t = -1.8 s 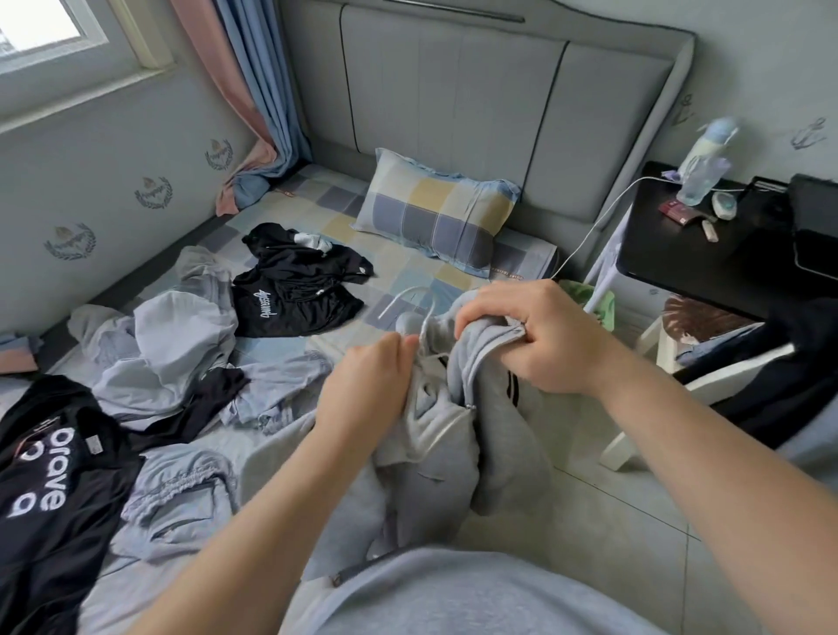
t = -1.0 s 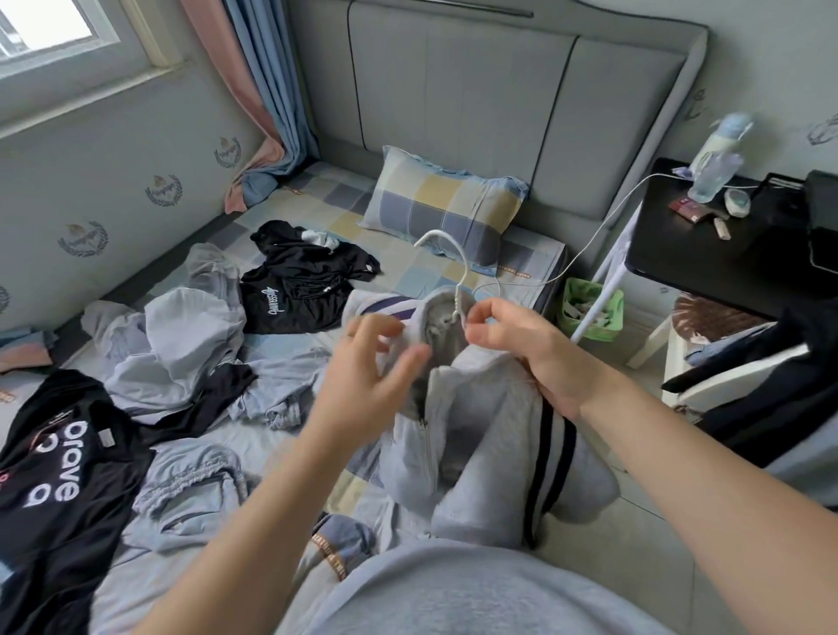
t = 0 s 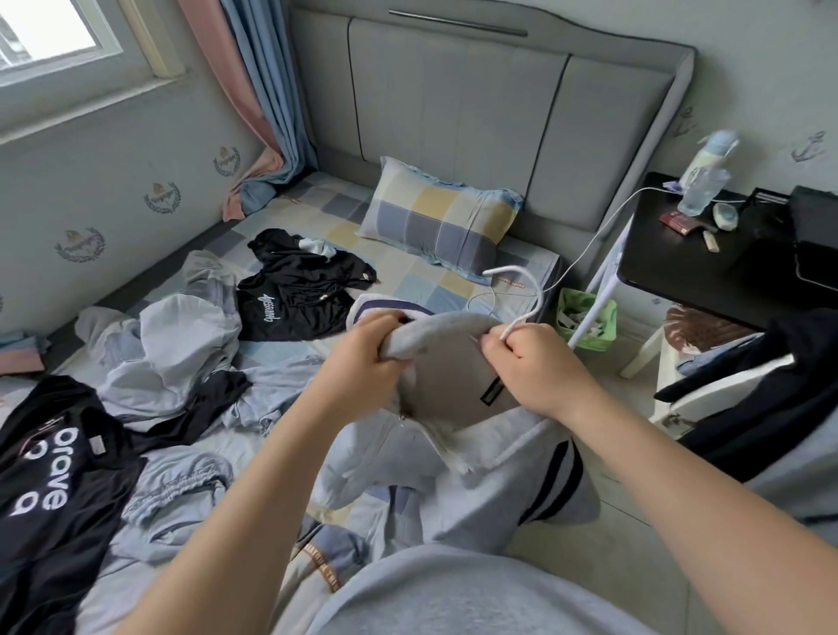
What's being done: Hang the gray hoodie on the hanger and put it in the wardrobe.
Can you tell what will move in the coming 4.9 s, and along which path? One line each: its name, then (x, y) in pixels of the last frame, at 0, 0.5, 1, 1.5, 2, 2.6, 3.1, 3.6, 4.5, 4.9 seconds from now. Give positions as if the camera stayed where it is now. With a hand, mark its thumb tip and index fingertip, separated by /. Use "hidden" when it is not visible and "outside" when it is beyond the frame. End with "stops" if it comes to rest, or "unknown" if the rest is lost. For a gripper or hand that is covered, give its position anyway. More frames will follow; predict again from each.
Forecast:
gray hoodie with navy stripes: (452, 439) (445, 439) (425, 440) (443, 455) (422, 407) (410, 389) (431, 393) (429, 400) (585, 487) outside
white clothes hanger: (507, 333) (528, 333) (521, 351) (503, 346) (406, 292) (356, 268) (353, 285) (367, 284) (608, 386) outside
left hand: (406, 353)/(416, 336) (342, 356)/(332, 333) (308, 335)/(340, 321) (415, 364)/(425, 360) (334, 320)/(351, 320) (304, 307)/(321, 297) (304, 320)/(320, 314) (327, 328)/(339, 320) (528, 382)/(547, 382) (803, 504)/(759, 495)
right hand: (481, 331)/(509, 369) (499, 325)/(526, 372) (494, 345)/(529, 379) (479, 346)/(512, 382) (529, 375)/(532, 366) (525, 375)/(522, 354) (617, 272)/(602, 283) (554, 300)/(543, 305) (709, 472)/(715, 486) outside

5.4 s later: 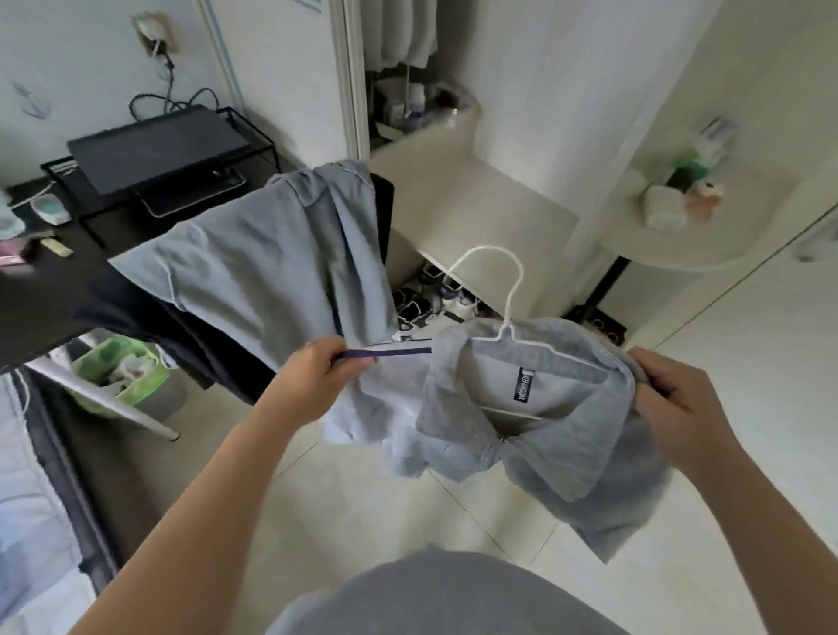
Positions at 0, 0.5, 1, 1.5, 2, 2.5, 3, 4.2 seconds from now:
gray hoodie with navy stripes: (504, 426) (512, 349) (451, 196) outside outside outside outside outside
white clothes hanger: (505, 331) (549, 214) (485, 26) outside outside outside outside outside
left hand: (366, 358)/(335, 374) (426, 272)/(427, 262) (408, 182)/(422, 173) outside outside outside outside outside
right hand: (624, 386)/(631, 402) (603, 316)/(588, 317) (482, 106)/(480, 112) outside outside outside outside outside

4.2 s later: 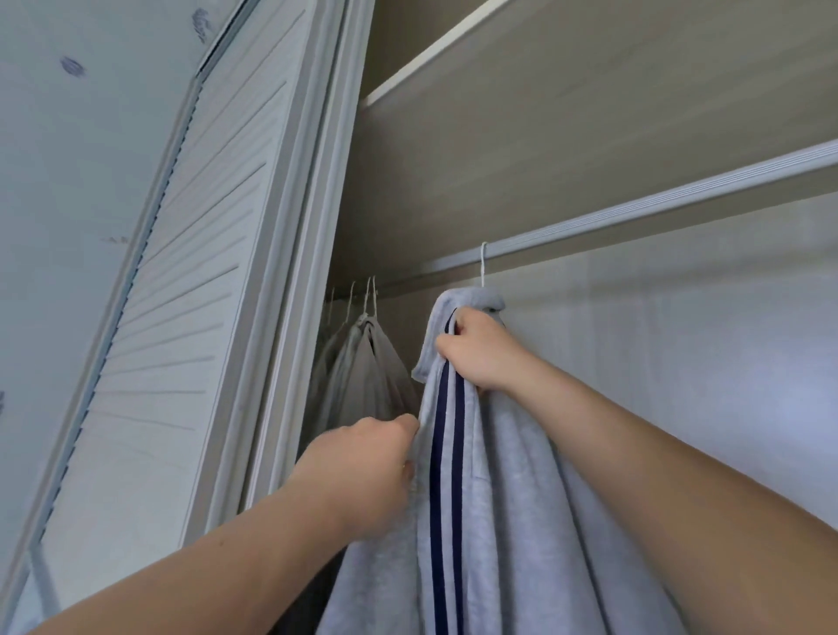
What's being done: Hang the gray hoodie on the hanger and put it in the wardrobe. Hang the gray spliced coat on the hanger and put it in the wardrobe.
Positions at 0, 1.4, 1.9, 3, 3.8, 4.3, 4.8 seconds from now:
gray hoodie with navy stripes: (484, 484) outside hidden hidden hidden hidden hidden
white clothes hanger: (483, 280) (383, 293) hidden hidden hidden hidden hidden
left hand: (408, 455)/(409, 453) outside unknown
right hand: (441, 337)/(456, 343) outside/(188, 471) unknown

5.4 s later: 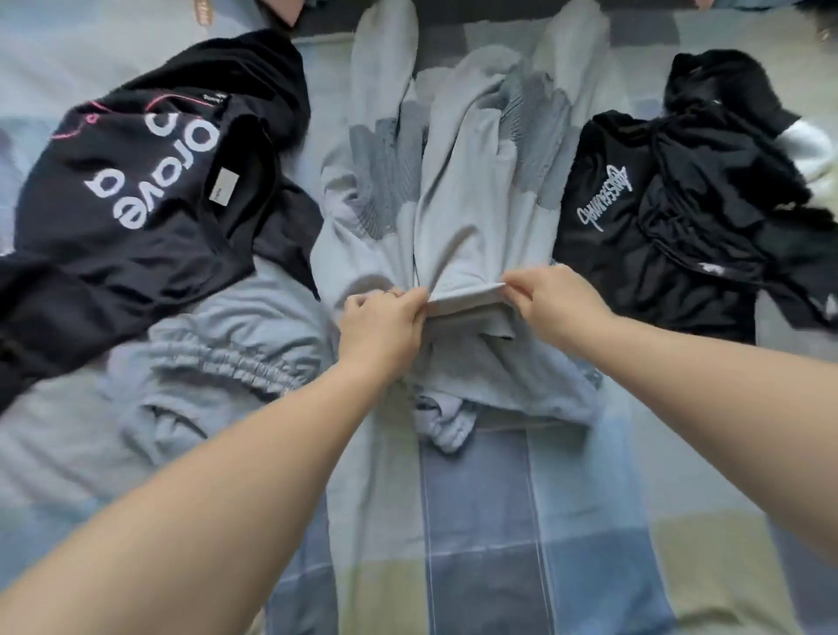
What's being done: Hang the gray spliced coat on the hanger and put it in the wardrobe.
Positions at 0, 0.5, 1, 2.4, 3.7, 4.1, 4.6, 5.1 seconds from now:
gray spliced coat: (445, 190) (493, 446) (498, 461) (548, 501) hidden hidden hidden hidden
left hand: (415, 306)/(413, 315) outside (480, 457)/(466, 436) (511, 510)/(517, 510) unknown
right hand: (506, 287)/(509, 296) outside (575, 483)/(567, 456) (605, 443)/(626, 475) unknown

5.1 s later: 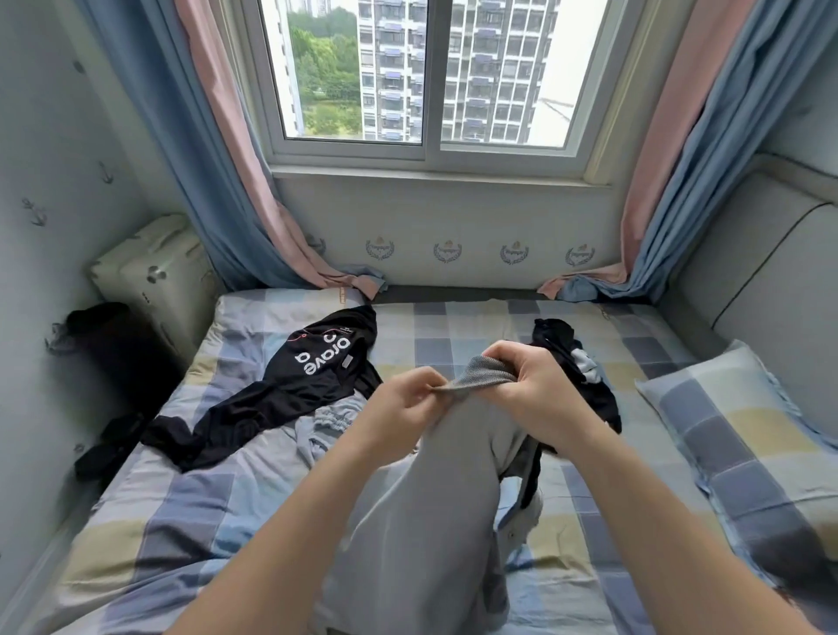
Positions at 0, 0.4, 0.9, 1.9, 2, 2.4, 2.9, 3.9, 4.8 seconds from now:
gray spliced coat: (439, 504) (414, 499) (426, 526) (410, 505) (409, 508) (415, 490) (425, 490) (421, 486) (453, 476)
left hand: (448, 395)/(453, 403) (405, 337)/(410, 353) (466, 417)/(458, 409) (420, 340)/(406, 354) (413, 324)/(403, 338) (381, 313)/(385, 316) (437, 409)/(454, 405) (381, 375)/(353, 367) (403, 414)/(400, 441)
right hand: (469, 383)/(473, 382) (510, 461)/(508, 464) (497, 401)/(490, 413) (424, 444)/(426, 444) (450, 449)/(449, 461) (473, 416)/(476, 438) (465, 330)/(454, 337) (485, 377)/(469, 394) (531, 352)/(505, 351)

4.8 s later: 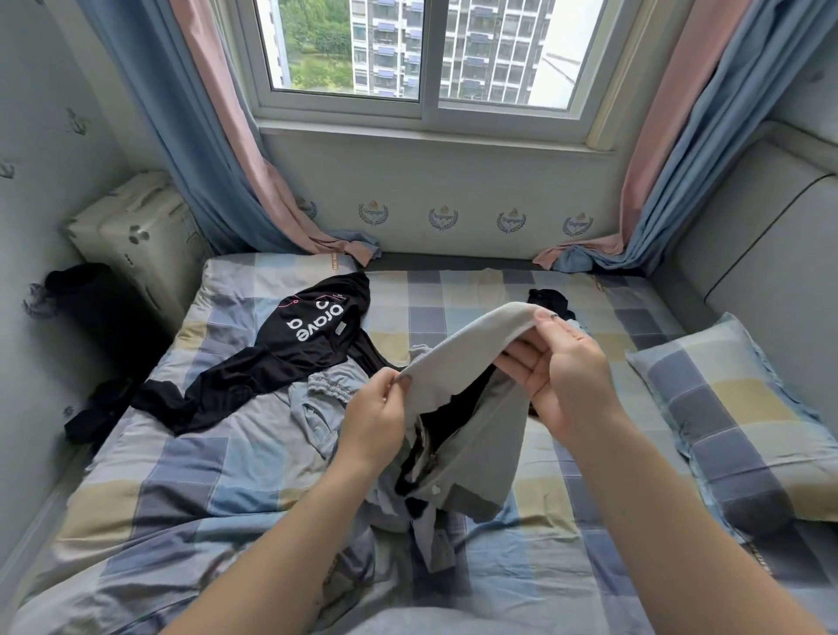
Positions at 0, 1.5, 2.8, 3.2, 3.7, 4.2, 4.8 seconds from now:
gray spliced coat: (452, 439) (433, 495) (461, 542) (534, 618) outside hidden hidden
left hand: (401, 378)/(398, 405) (366, 420)/(376, 427) (428, 454)/(426, 468) (550, 499)/(551, 523) outside unknown
right hand: (536, 315)/(509, 314) (499, 400)/(489, 389) (592, 486)/(576, 482) (739, 624)/(694, 613) unknown

